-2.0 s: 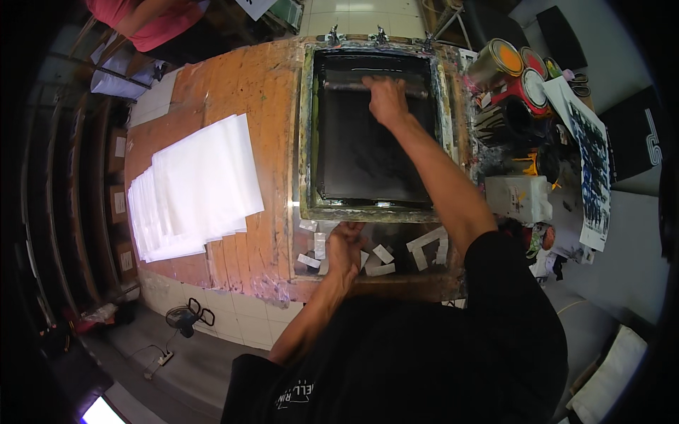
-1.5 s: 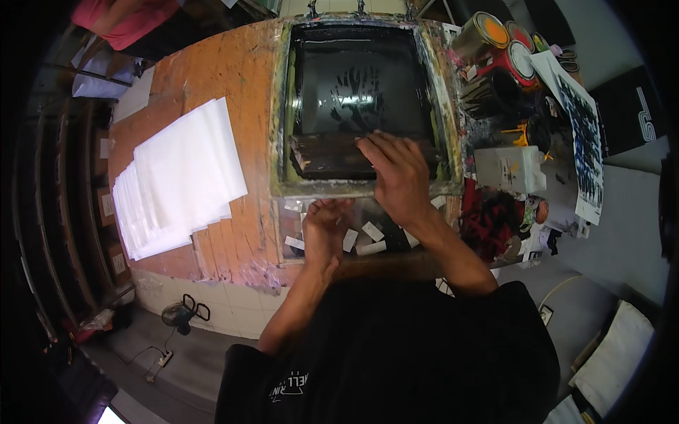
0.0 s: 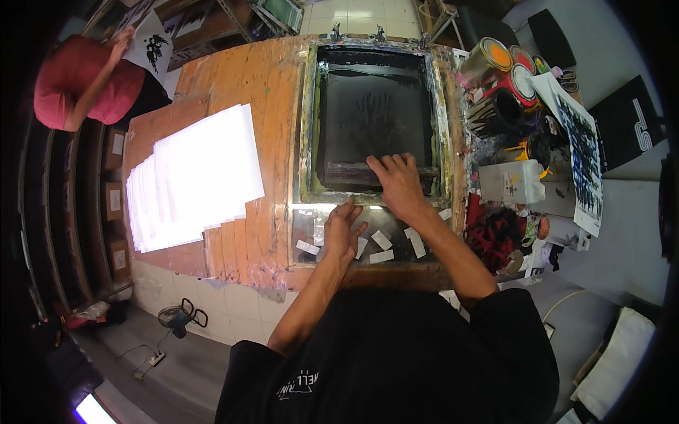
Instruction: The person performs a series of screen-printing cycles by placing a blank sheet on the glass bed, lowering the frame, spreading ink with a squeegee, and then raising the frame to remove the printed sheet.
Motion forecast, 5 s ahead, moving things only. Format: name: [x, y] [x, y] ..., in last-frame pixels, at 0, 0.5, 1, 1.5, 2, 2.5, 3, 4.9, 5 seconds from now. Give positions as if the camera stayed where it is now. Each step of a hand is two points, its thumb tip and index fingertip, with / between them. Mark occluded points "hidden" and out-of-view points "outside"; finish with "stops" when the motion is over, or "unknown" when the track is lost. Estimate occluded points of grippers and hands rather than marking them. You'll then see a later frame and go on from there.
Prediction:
wooden squeegee: [380, 172] [376, 168] [374, 121] [372, 70] [381, 139] hidden hidden hidden hidden
hinged screen-printing frame: [376, 122] [373, 124] [372, 125] [373, 124] [377, 107] [373, 36] [372, 15] [389, 23] [389, 23]
white sheet: hidden hidden hidden hidden hidden [371, 129] [352, 109] [248, 20] [248, 20]
white sheet: hidden hidden hidden hidden hidden hidden hidden [275, 153] [324, 144]
left hand: [348, 202]/[348, 201] [343, 198]/[344, 198] [345, 208]/[349, 206] [344, 209]/[343, 212] [331, 183]/[337, 190] [316, 152]/[299, 154] [293, 119]/[298, 125] [313, 160]/[301, 152] [358, 154]/[343, 134]
right hand: [389, 181]/[369, 152] [375, 176]/[358, 142] [375, 133]/[361, 104] [371, 79]/[360, 50] [408, 150]/[396, 123] outside outside outside outside

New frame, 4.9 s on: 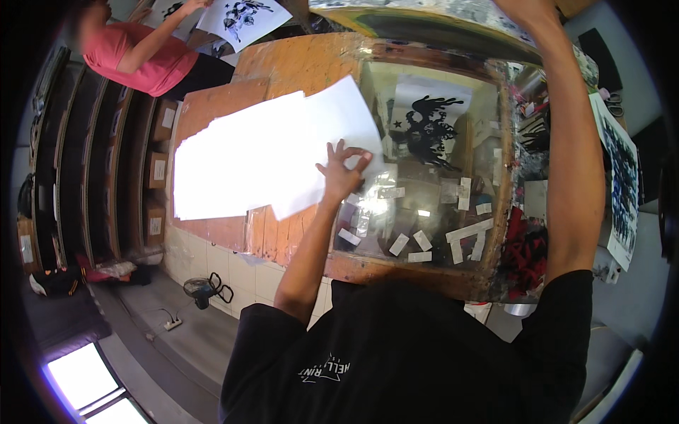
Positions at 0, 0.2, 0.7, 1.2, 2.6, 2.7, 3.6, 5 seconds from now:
wooden squeegee: hidden hidden hidden hidden [430, 110] [429, 144] [424, 173] [442, 68]
hinged screen-printing frame: [446, 26] [446, 26] [438, 22] hidden [427, 122] [429, 122] [427, 125] [434, 94]
white sheet: [329, 143] [378, 141] [424, 129] [423, 136] hidden hidden hidden [435, 164]
left hand: [366, 155]/[355, 145] [410, 154]/[397, 133] [465, 164]/[459, 137] [455, 179]/[449, 153] [394, 206]/[395, 206] [395, 206]/[397, 205] [389, 202]/[393, 200] [369, 147]/[380, 151]

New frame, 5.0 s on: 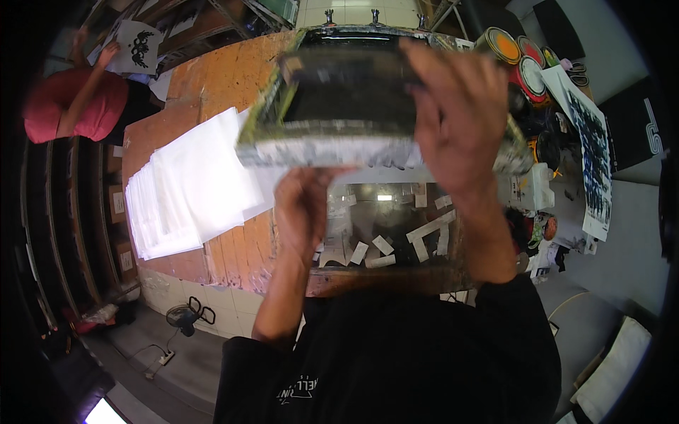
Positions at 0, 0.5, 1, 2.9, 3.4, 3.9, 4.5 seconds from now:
wooden squeegee: [377, 72] hidden hidden hidden hidden hidden [389, 126]
hinged screen-printing frame: [371, 101] [371, 55] [370, 11] hidden hidden [354, 14] [385, 112]
white sheet: [382, 175] [382, 126] [318, 119] [183, 48] stops
white sheet: [255, 185] [255, 185] [255, 185] [390, 124] [385, 133] [384, 134] hidden
left hand: [306, 168]/[319, 169] [338, 135]/[340, 141] [265, 130]/[272, 135] [428, 160]/[423, 132] [408, 173]/[400, 147] [409, 174]/[403, 149] [342, 216]/[347, 195]

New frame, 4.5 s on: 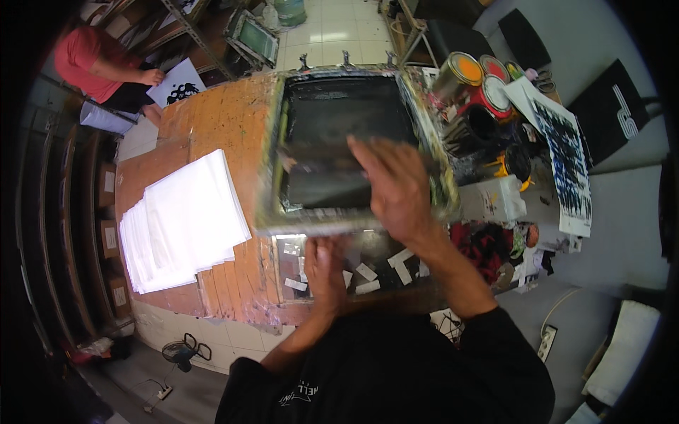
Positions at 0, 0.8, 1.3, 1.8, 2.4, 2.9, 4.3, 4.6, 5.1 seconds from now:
wooden squeegee: [355, 161] [346, 122] [353, 211] [351, 205] [346, 117] [348, 151] hidden outside outside
hinged screen-printing frame: [352, 148] [346, 155] [349, 158] [348, 155] [348, 155] [348, 154] [336, 46] stops
white sheet: hidden hidden hidden hidden hidden hidden [268, 151] [142, 102] [142, 102]
left hand: [322, 246]/[326, 226] [334, 246]/[334, 248] [330, 242]/[334, 236] [327, 241]/[330, 236] [327, 250]/[332, 247] [331, 249]/[328, 249] [213, 176]/[215, 183] [159, 209]/[145, 213] [279, 226]/[255, 213]
right hand: [375, 170]/[357, 140] [351, 130]/[335, 115] [360, 216]/[345, 191] [355, 212]/[335, 184] [346, 126]/[330, 99] [356, 159]/[339, 133] outside outside outside

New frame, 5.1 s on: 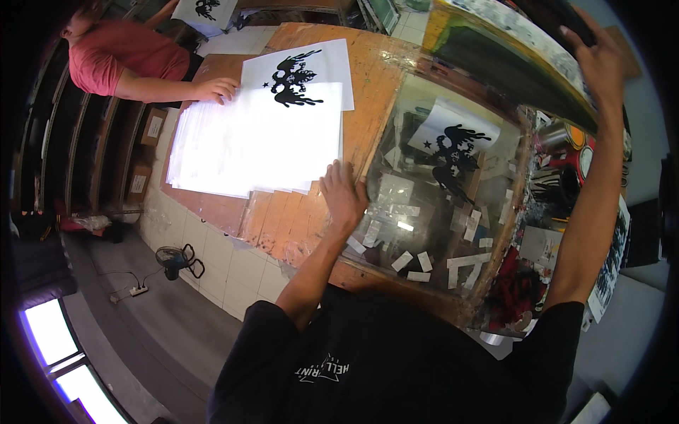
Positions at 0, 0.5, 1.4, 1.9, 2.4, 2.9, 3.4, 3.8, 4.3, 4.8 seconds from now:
wooden squeegee: [557, 16] [562, 37] hidden hidden hidden [517, 122] [477, 97] [467, 89] [463, 101] [443, 205]
hinged screen-printing frame: [509, 58] [509, 69] [507, 69] [508, 68] [508, 66] [513, 141] [456, 149] stops
white sheet: [292, 143] [338, 142] [458, 155] [472, 163] [468, 165] [489, 190] stops
left hand: [362, 182]/[343, 159] [384, 182]/[364, 164] [469, 199]/[476, 180] [463, 205]/[464, 179] [461, 211]/[463, 185] [453, 207]/[442, 173] [403, 217]/[407, 219] [405, 223]/[402, 227] [406, 221]/[404, 225] [408, 216]/[409, 220]
right hand: [567, 29]/[572, 8] [565, 45]/[566, 18] [560, 33]/[548, 14] unknown

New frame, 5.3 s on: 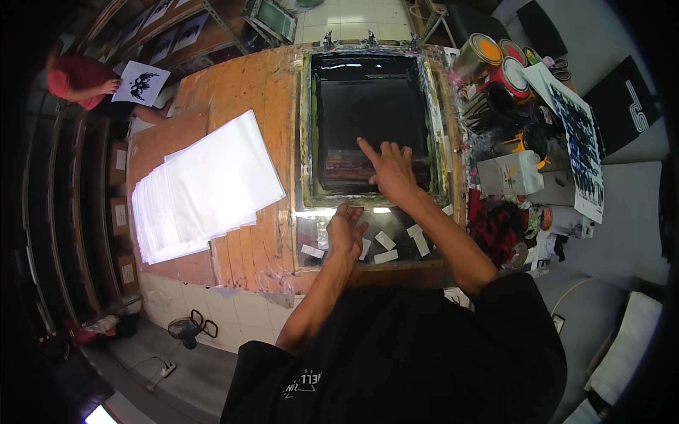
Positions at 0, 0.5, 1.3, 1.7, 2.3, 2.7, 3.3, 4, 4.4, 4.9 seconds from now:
wooden squeegee: [377, 166] [370, 143] [370, 115] [376, 56] outside outside outside hidden hidden hidden
hinged screen-printing frame: [371, 125] [368, 127] [369, 125] [372, 85] [377, 47] [380, 23] [378, 6] [393, 17] hidden hidden
white sheet: [380, 150] [380, 150] [380, 150] [380, 150] [374, 118] [314, 116] [194, 72] stops
white sheet: hidden hidden hidden hidden hidden hidden [236, 192] [306, 164] [368, 127] [370, 132]
left hand: [344, 201]/[347, 200] [345, 205]/[348, 204] [345, 210]/[347, 212] [304, 138]/[322, 141] [322, 133]/[326, 138] [258, 123]/[268, 124] [203, 170]/[194, 172] [345, 162]/[333, 149] [408, 163]/[408, 136] [405, 171]/[397, 145]
right hand: [375, 176]/[360, 140] [371, 150]/[355, 123] [373, 122]/[357, 95] [416, 68]/[399, 40] unknown

